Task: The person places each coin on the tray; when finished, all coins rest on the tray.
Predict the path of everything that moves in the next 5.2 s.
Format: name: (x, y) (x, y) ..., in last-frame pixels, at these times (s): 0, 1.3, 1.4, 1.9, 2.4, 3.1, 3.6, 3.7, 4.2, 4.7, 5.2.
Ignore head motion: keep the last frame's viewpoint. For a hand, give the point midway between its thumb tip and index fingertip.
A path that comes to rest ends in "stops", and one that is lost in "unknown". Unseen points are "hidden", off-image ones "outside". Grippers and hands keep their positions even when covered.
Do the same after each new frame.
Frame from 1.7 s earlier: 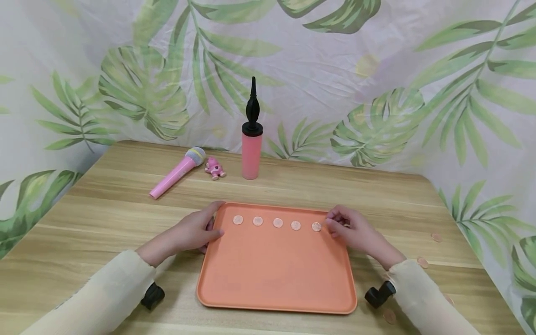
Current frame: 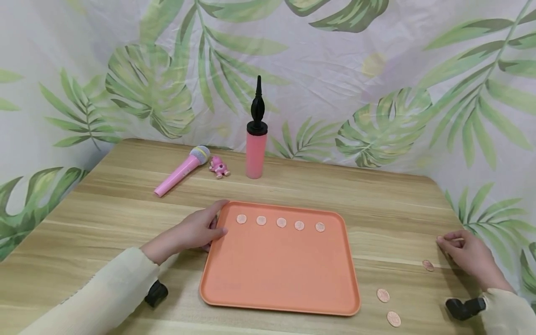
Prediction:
copper coin: (441, 241) (429, 231) (419, 228) (350, 214) (300, 225) (251, 241) (240, 243) stops
right hand: (431, 235) (416, 228) (405, 224) (339, 213) (291, 223) (241, 238) (231, 241) stops

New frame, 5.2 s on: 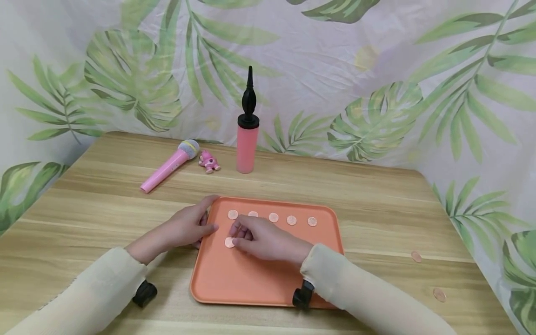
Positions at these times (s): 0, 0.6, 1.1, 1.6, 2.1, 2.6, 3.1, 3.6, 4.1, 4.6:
copper coin: (374, 288) (374, 288) (374, 288) (374, 288) (373, 286) (374, 283) (373, 274) (359, 258) (313, 244) (279, 241)
right hand: (224, 239) (285, 230) (338, 245) (359, 278) (360, 282) (362, 281) (361, 273) (345, 257) (301, 243) (268, 239)

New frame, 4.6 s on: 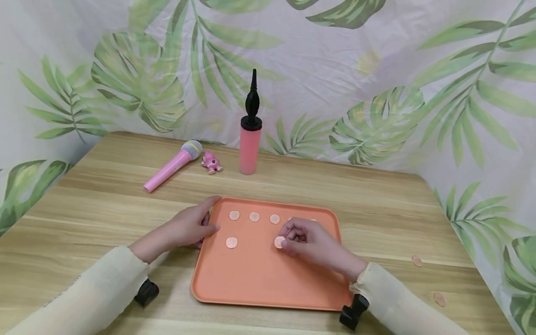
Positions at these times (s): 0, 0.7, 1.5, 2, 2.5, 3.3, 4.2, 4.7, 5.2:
copper coin: (280, 242) (256, 242) stops
right hand: (269, 240) (245, 241) (243, 239) (243, 240) (244, 240) (306, 240) (366, 292) (367, 301) (370, 303)

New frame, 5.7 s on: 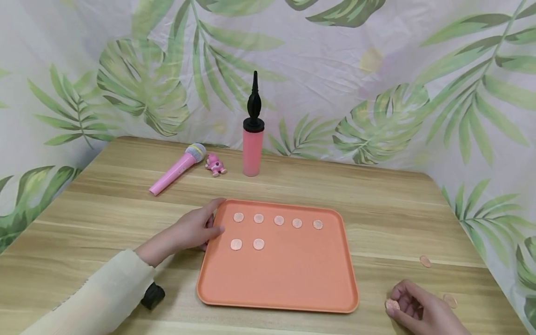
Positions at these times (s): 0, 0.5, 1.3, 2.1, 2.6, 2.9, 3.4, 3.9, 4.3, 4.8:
copper coin: (392, 305) (391, 293) (331, 245) (285, 243) (280, 245) stops
right hand: (377, 301) (375, 287) (320, 244) (275, 241) (268, 243) (267, 243) (268, 244) (268, 243) (272, 244) (310, 239)

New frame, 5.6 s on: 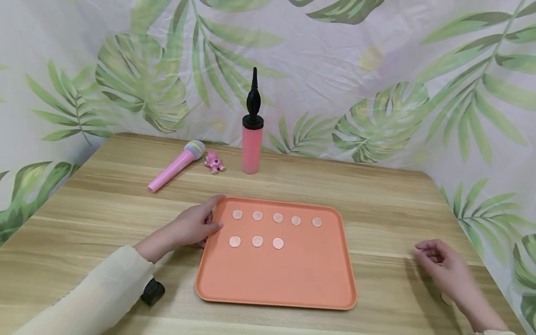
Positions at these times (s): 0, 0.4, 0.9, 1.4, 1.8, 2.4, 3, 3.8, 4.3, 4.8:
copper coin: (423, 259) (423, 259) (423, 258) (424, 257) (426, 256) (422, 252) (364, 237) (313, 245) (300, 245) (297, 244)
right hand: (403, 249) (419, 253) (410, 254) (410, 254) (411, 254) (409, 250) (352, 235) (301, 243) (289, 243) (286, 242)

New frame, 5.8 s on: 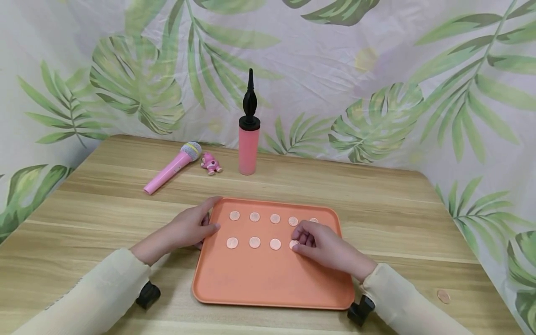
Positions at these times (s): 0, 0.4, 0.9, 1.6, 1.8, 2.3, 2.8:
right hand: (284, 242) (293, 241) (341, 244) (405, 268) (415, 273) (425, 288) (428, 293)

